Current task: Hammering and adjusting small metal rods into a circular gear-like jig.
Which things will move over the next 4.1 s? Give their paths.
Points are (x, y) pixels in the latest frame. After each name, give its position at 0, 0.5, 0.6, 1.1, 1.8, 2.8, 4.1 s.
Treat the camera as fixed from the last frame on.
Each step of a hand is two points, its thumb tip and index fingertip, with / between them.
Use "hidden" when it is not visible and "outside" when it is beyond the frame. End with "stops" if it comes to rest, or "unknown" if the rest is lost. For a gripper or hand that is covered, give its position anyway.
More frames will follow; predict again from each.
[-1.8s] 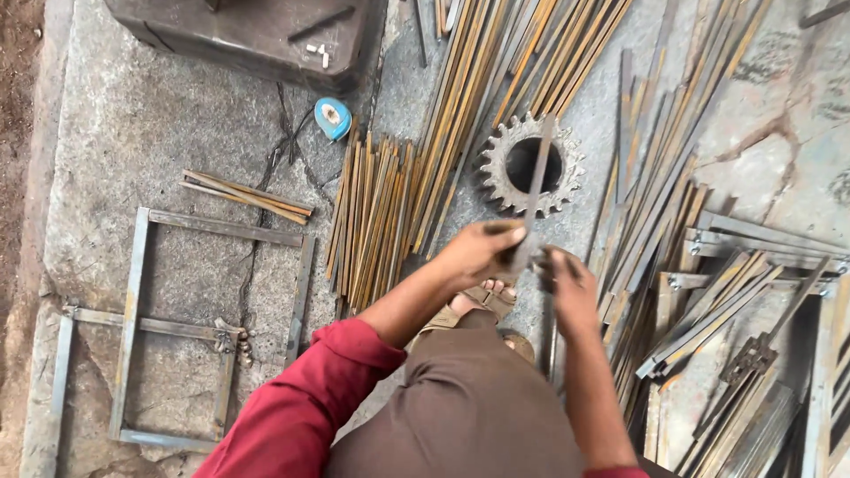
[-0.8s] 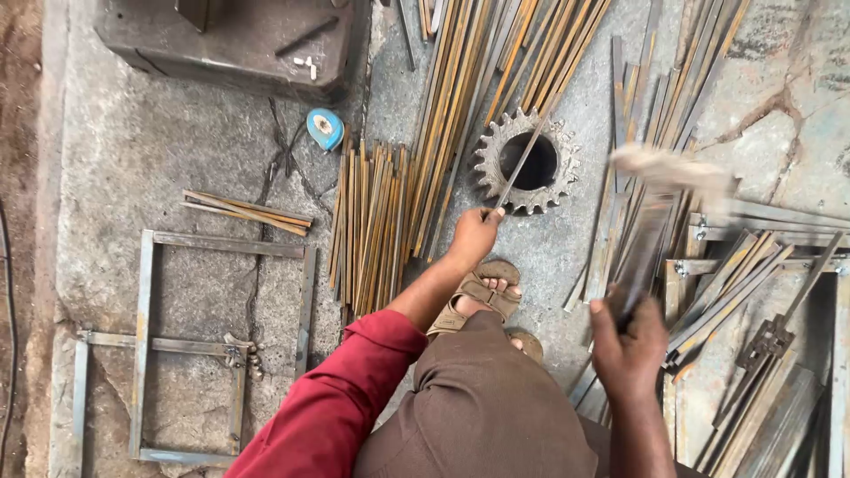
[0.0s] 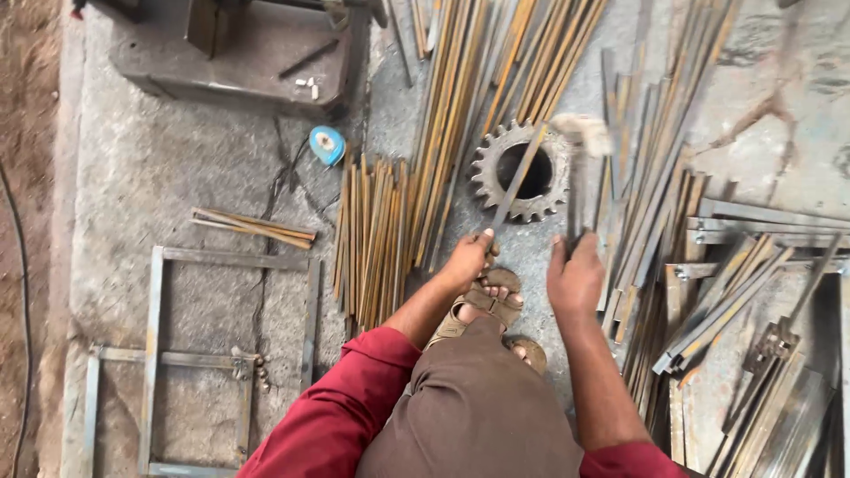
claw hammer: (578, 190) (615, 134) (572, 158) (591, 168) (579, 223) (594, 226) (592, 214)
flat grey metal strip: (517, 183) (515, 193) (515, 193) (518, 190) (551, 179) (515, 186) (512, 197)
left hand: (489, 232)/(494, 254) (488, 242)/(494, 263) (486, 244)/(492, 265) (484, 245)/(490, 264) (543, 190)/(564, 190) (502, 234)/(506, 242) (483, 257)/(479, 261)
right hand: (559, 242)/(575, 240) (585, 196)/(600, 191) (579, 204)/(593, 190) (577, 220)/(598, 186) (567, 265)/(590, 231) (575, 281)/(604, 255) (577, 267)/(603, 237)

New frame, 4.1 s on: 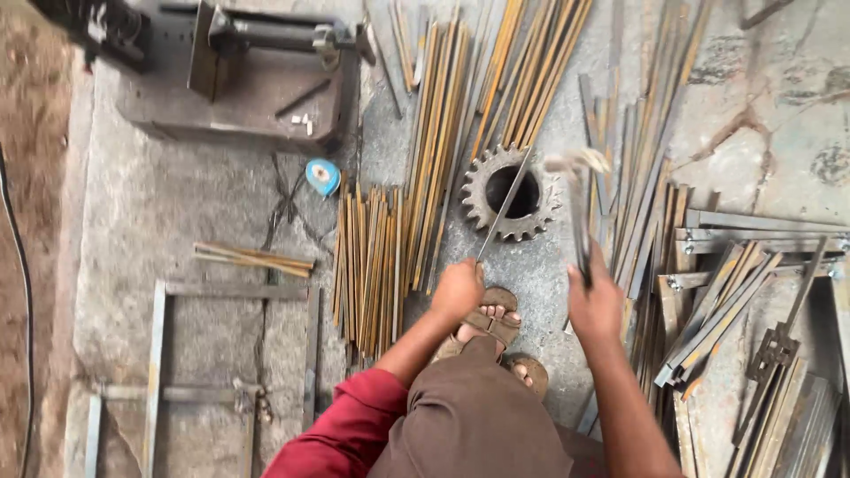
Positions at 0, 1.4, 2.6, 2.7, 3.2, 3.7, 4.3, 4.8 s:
claw hammer: (579, 219) (554, 325) (553, 207) (584, 166) (609, 140) (571, 210) (566, 238) (543, 228)
flat grey metal strip: (505, 206) (524, 221) (507, 212) (505, 210) (512, 217) (505, 209) (542, 185) (514, 207)
left hand: (480, 266)/(476, 270) (519, 252)/(529, 254) (486, 251)/(486, 272) (485, 257)/(484, 276) (488, 271)/(485, 277) (486, 265)/(476, 253) (539, 194)/(547, 213) (494, 251)/(487, 256)
right hand: (571, 272)/(595, 242) (535, 209)/(525, 213) (562, 239)/(577, 234) (569, 223)/(587, 217) (584, 199)/(605, 171) (568, 244)/(587, 216) (559, 271)/(582, 245) (550, 263)/(572, 236)

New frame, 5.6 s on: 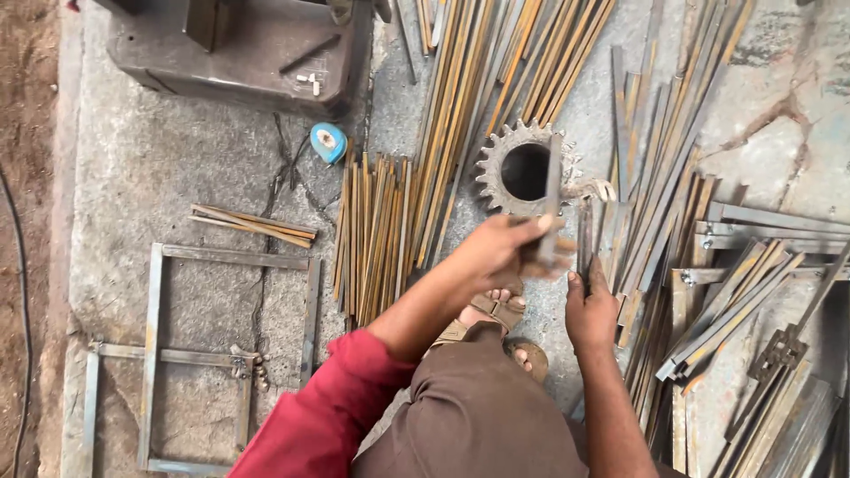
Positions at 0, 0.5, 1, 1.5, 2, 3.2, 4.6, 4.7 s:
claw hammer: (586, 243) (581, 256) (581, 258) (579, 236) (584, 239) (547, 213) (576, 253) (576, 253)
flat grey metal strip: (552, 197) (574, 178) (568, 169) (554, 136) (565, 168) (522, 181) (569, 176) (563, 186)
left hand: (543, 217)/(560, 226) (568, 184)/(593, 188) (565, 189)/(594, 187) (544, 156)/(539, 160) (554, 199)/(560, 199) (497, 247)/(495, 256) (565, 182)/(578, 194) (560, 199)/(567, 208)
right hand: (572, 276)/(597, 257) (569, 274)/(595, 254) (571, 275)/(597, 254) (568, 275)/(591, 255) (569, 276)/(592, 256) (548, 253)/(570, 227) (568, 275)/(589, 258) (570, 275)/(590, 260)

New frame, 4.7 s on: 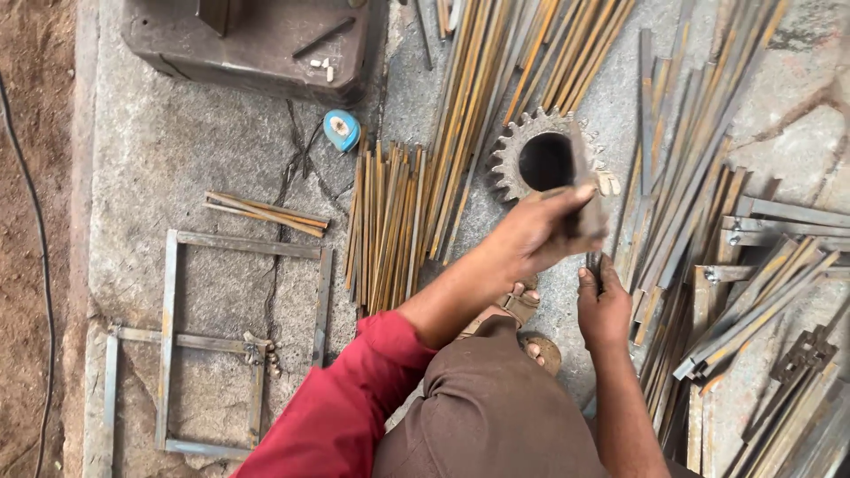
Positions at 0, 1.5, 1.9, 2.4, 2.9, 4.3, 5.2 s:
claw hammer: (594, 250) (558, 310) (556, 307) (559, 315) stops
flat grey metal strip: (584, 179) (615, 190) (634, 186) (683, 211) (664, 154) stops
flat metal strip with a rusty side: (647, 113) (647, 113) (647, 113) (647, 113) (647, 113) (614, 128) (541, 181)
left hand: (580, 193)/(588, 203) (590, 200)/(602, 222) (604, 189)/(615, 214) (601, 261)/(604, 247) (585, 260)/(579, 229) (505, 278)/(504, 268) (493, 249)/(493, 247)
right hand: (585, 272)/(606, 256) (546, 336)/(557, 340) (538, 340)/(552, 341) (712, 341)/(725, 336) (704, 334)/(751, 336) (616, 201)/(626, 194) (568, 226)/(585, 210)

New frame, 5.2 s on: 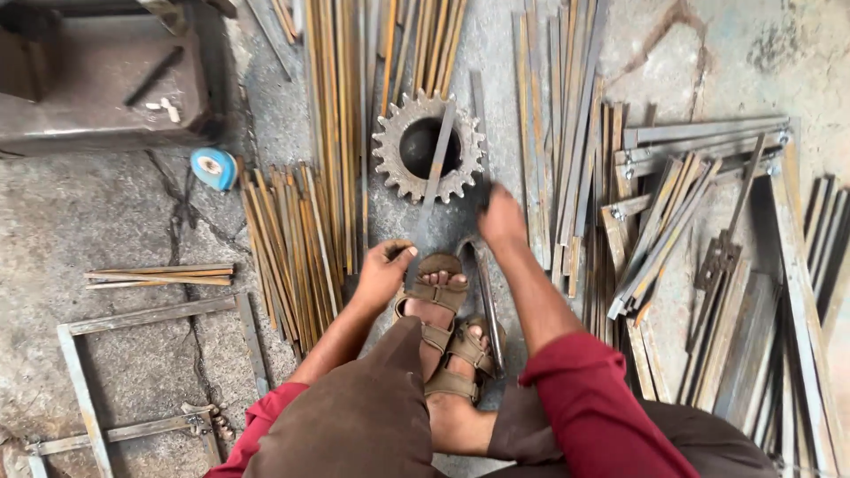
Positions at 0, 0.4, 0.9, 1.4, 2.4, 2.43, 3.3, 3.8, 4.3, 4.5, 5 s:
claw hammer: (486, 299) (486, 299) (486, 299) (486, 299) (486, 299) (486, 299) (486, 299) (487, 295) (517, 249) (523, 224) (477, 187)
flat metal strip with a rusty side: (436, 173) (434, 176) (432, 177) (431, 177) (427, 178) (426, 177) (439, 172) (459, 152) (440, 157) (447, 137) (442, 158)
left hand: (412, 252)/(413, 248) (412, 254)/(409, 246) (414, 253)/(411, 246) (412, 255)/(409, 249) (415, 257)/(412, 256) (415, 256)/(412, 255) (426, 250)/(422, 245) (460, 166)/(472, 176) (431, 212)/(421, 222) (434, 204)/(415, 216) (433, 226)/(414, 232)
right hand: (483, 207)/(496, 185) (504, 202)/(519, 183) (582, 191)/(602, 170) (595, 176)/(604, 172) (558, 234)/(575, 215) (567, 238)/(584, 220) (651, 247)/(669, 238) (485, 320)/(503, 308) (518, 306)/(519, 289) (515, 266)/(513, 250) (496, 228)/(498, 224)

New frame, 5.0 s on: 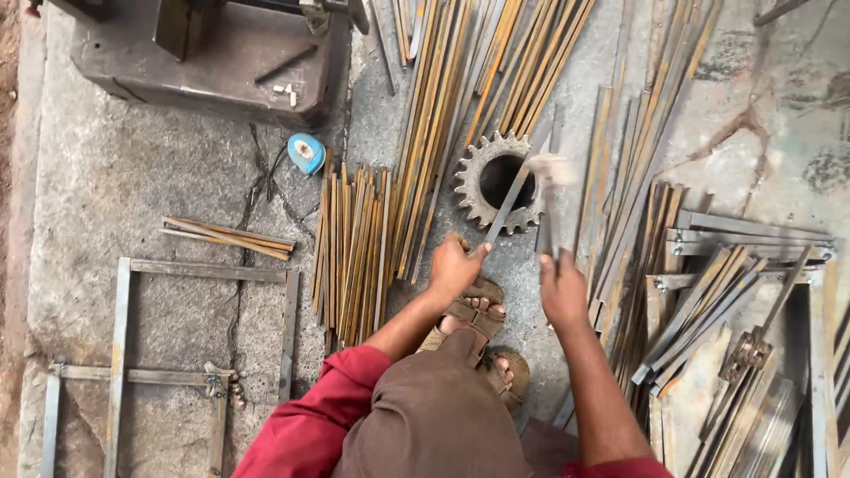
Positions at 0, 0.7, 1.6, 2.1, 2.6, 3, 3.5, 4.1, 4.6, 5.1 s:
claw hammer: (551, 216) (623, 237) (679, 122) (601, 147) (565, 239) (570, 251) (701, 261) (582, 201) (531, 321) (524, 331)
flat metal strip with a rusty side: (515, 186) (521, 192) (508, 204) (504, 204) (530, 206) (557, 201) (514, 185) (502, 197) (543, 192) (550, 188)
left hand: (488, 245)/(467, 248) (491, 257)/(491, 252) (473, 259)/(479, 274) (470, 259)/(476, 273) (518, 231)/(541, 233) (554, 215)/(572, 216) (488, 234)/(486, 258) (481, 246)/(480, 270) (539, 210)/(561, 210) (545, 198)/(567, 199)
right hand: (550, 260)/(551, 257) (583, 271)/(582, 264) (611, 201)/(615, 193) (581, 210)/(583, 208) (554, 287)/(568, 268) (557, 289)/(561, 281) (601, 278)/(613, 265) (561, 256)/(576, 258) (522, 359)/(526, 372) (514, 366)/(529, 361)

